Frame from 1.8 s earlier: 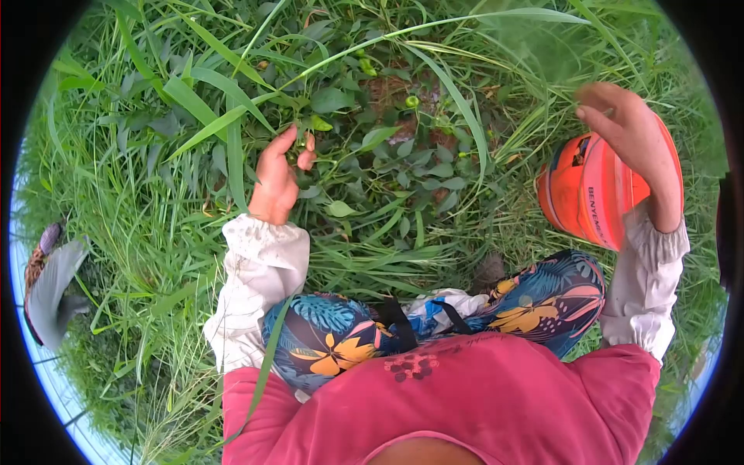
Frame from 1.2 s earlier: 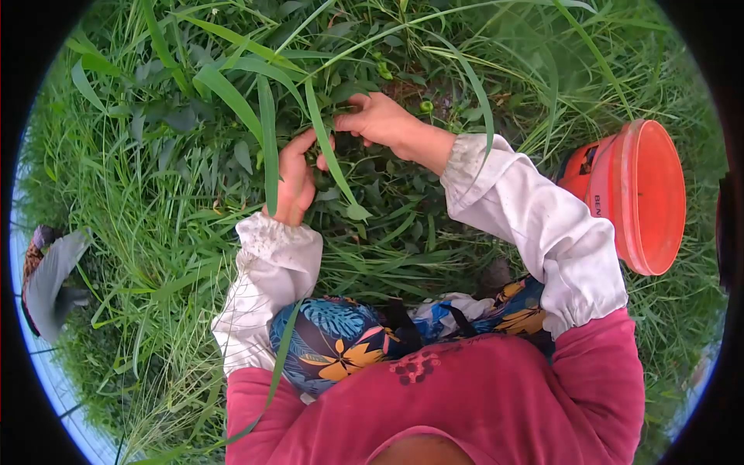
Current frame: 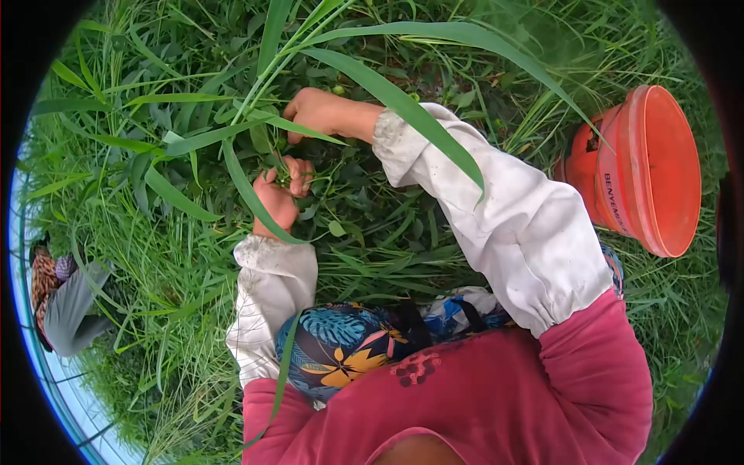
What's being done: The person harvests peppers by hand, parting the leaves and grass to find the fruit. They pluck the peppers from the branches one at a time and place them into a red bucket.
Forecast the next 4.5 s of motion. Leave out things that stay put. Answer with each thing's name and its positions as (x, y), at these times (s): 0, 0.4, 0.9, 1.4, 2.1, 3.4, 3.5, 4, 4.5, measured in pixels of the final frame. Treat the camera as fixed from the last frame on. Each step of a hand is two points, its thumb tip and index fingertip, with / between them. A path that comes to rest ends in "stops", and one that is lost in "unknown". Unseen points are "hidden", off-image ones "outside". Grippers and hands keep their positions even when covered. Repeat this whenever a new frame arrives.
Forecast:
handful of green peppers: hidden hidden hidden (418, 104) (368, 151) hidden hidden hidden hidden
left hand: (275, 157)/(291, 178) (270, 155)/(294, 176) (268, 152)/(287, 176) (275, 150)/(291, 145) (306, 146)/(311, 140) (247, 176)/(257, 175) stops
right hand: (294, 144)/(290, 133) (288, 154)/(273, 146) (302, 70)/(308, 59) (385, 87)/(383, 89) (336, 159)/(334, 153) (444, 102)/(438, 99) (433, 96)/(427, 93) (425, 100)/(419, 84) (368, 232)/(382, 227)

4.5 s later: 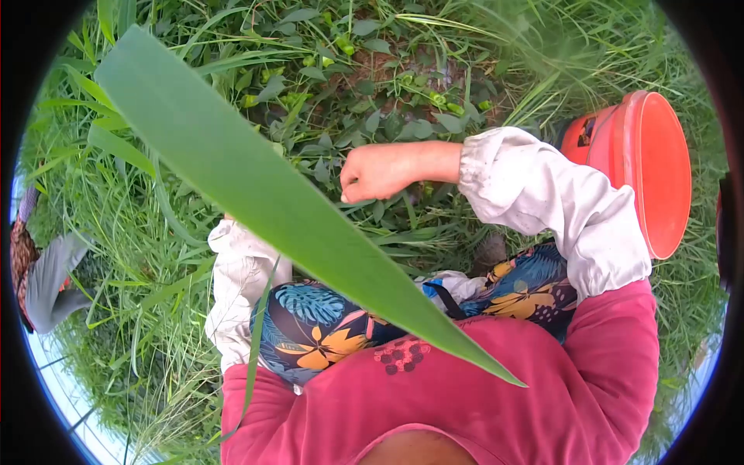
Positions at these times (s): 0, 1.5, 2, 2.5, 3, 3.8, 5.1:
handful of green peppers: hidden hidden hidden hidden hidden (433, 128) (322, 238)
left hand: (233, 140)/(244, 139) (235, 136)/(246, 134) (235, 135)/(246, 134) (235, 136)/(245, 134) (238, 133)/(248, 133) (252, 127)/(264, 117) (273, 114)/(273, 114)
right hand: (350, 202)/(364, 199) (399, 167)/(400, 159) (390, 180)/(383, 166) (380, 196)/(394, 195) (408, 187)/(401, 176) (411, 111)/(399, 128) (280, 215)/(309, 215)

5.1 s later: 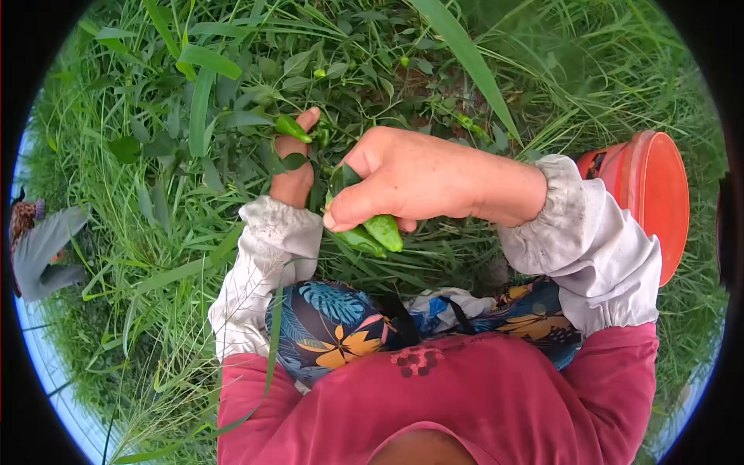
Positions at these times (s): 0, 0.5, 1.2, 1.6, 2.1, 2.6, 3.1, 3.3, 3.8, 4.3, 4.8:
handful of green peppers: (373, 235) (667, 203) hidden hidden hidden hidden hidden hidden hidden hidden hidden
handful of green peppers: hidden hidden hidden hidden (324, 91) (285, 122) (418, 183) (415, 169) (459, 168) (453, 179) (447, 191)
left hand: (314, 113)/(313, 113) (290, 106)/(295, 107) (290, 107)/(296, 111) (305, 116)/(310, 116) (312, 118)/(309, 110) (306, 120)/(308, 108) (274, 121)/(276, 115) (268, 132)/(269, 126) (265, 135)/(267, 133) (267, 134)/(268, 132) (262, 140)/(266, 135)
right hand: (336, 207)/(361, 212) (673, 187)/(679, 178) (342, 157)/(325, 146) (333, 144)/(325, 129) (328, 76)/(325, 67) (283, 136)/(291, 115) (380, 180)/(391, 183) (408, 186)/(411, 183) (465, 175)/(466, 172) (449, 211)/(449, 207) (446, 206)/(449, 194)

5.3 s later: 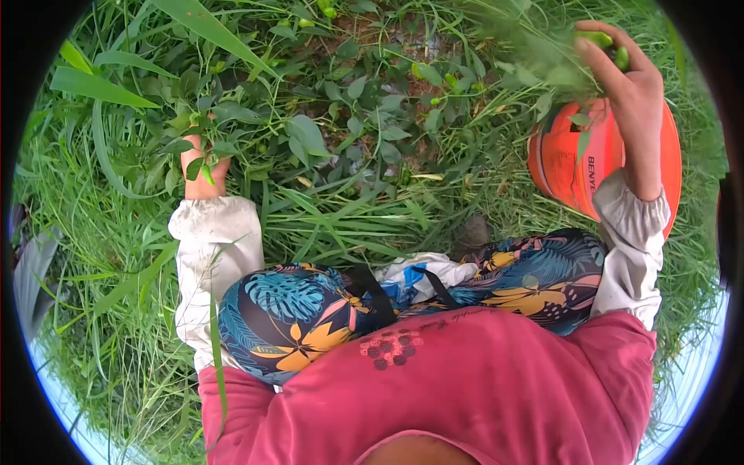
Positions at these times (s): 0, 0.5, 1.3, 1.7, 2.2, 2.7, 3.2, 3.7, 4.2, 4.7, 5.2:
left hand: (200, 118)/(210, 112) (200, 113)/(208, 111) (200, 113)/(210, 108) (200, 110)/(211, 106) (196, 116)/(207, 110) (193, 120)/(208, 113) (269, 264)/(319, 215) (404, 139)/(419, 111) (411, 77)/(415, 96) (402, 72)/(409, 95) (405, 73)/(408, 100)
right hand: (581, 44)/(579, 30) (585, 79)/(587, 62) (405, 135)/(401, 144) (416, 111)/(416, 116) (434, 137)/(427, 142) (447, 130)/(429, 133) (451, 123)/(442, 125) (431, 96)/(415, 113) (453, 67)/(420, 97) (494, 80)/(496, 83) (423, 100)/(423, 105)

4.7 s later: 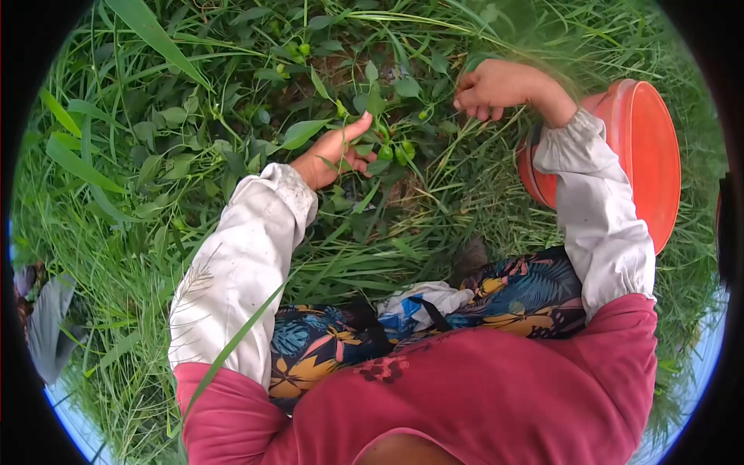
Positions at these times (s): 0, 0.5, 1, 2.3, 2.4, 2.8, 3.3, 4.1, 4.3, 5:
handful of green peppers: (398, 152) (398, 152) hidden (423, 96) (412, 154) (385, 153) (395, 151) (422, 159) (403, 178) (400, 242)
left hand: (368, 113)/(382, 133) (371, 114)/(381, 138) (391, 148)/(390, 154) (366, 110)/(372, 128) (359, 111)/(368, 130) (355, 116)/(363, 134) (364, 123)/(373, 140) (372, 135)/(370, 139) (376, 137)/(373, 140) (388, 170)/(386, 157)
right hand: (459, 104)/(465, 105) (392, 138)/(396, 141) (405, 136)/(407, 126) (442, 105)/(410, 106) (409, 173)/(414, 179) (405, 159)/(397, 147) (383, 157)/(389, 157) (429, 152)/(406, 159) (380, 164)/(385, 181) (395, 218)/(400, 230)

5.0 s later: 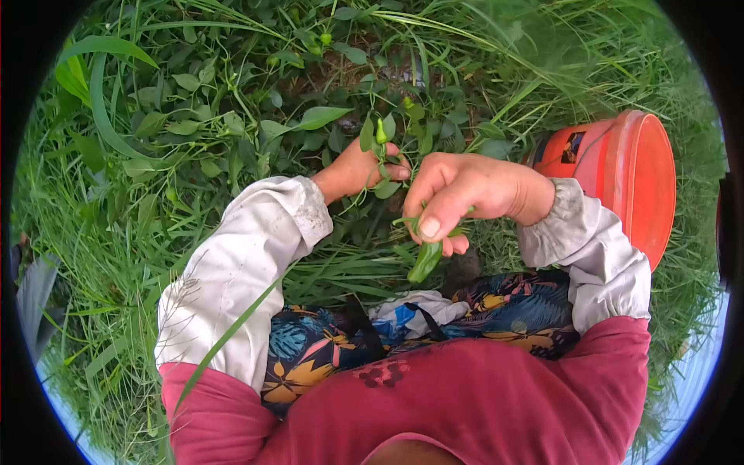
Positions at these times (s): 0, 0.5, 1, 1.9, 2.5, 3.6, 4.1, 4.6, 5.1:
handful of green peppers: (427, 253) (656, 171) hidden hidden hidden hidden hidden hidden hidden
small green pepper: hidden (413, 117) (413, 117) (414, 119) (439, 110) (484, 152) (494, 148) (503, 145) hidden
left hand: (404, 173)/(403, 161) (389, 226)/(398, 224) (389, 244)/(404, 224) (386, 109)/(388, 119) (367, 126)/(354, 128) (387, 209)/(397, 204) (433, 198)/(458, 187) (426, 179)/(423, 166) (374, 115)/(373, 129)
right hand: (425, 229)/(423, 240) (663, 175)/(668, 165) (427, 155)/(432, 150) (421, 123)/(418, 101) (445, 110)/(424, 103) (471, 149)/(474, 148) (478, 225)/(469, 218) (490, 145)/(488, 141) (480, 167)/(469, 164)

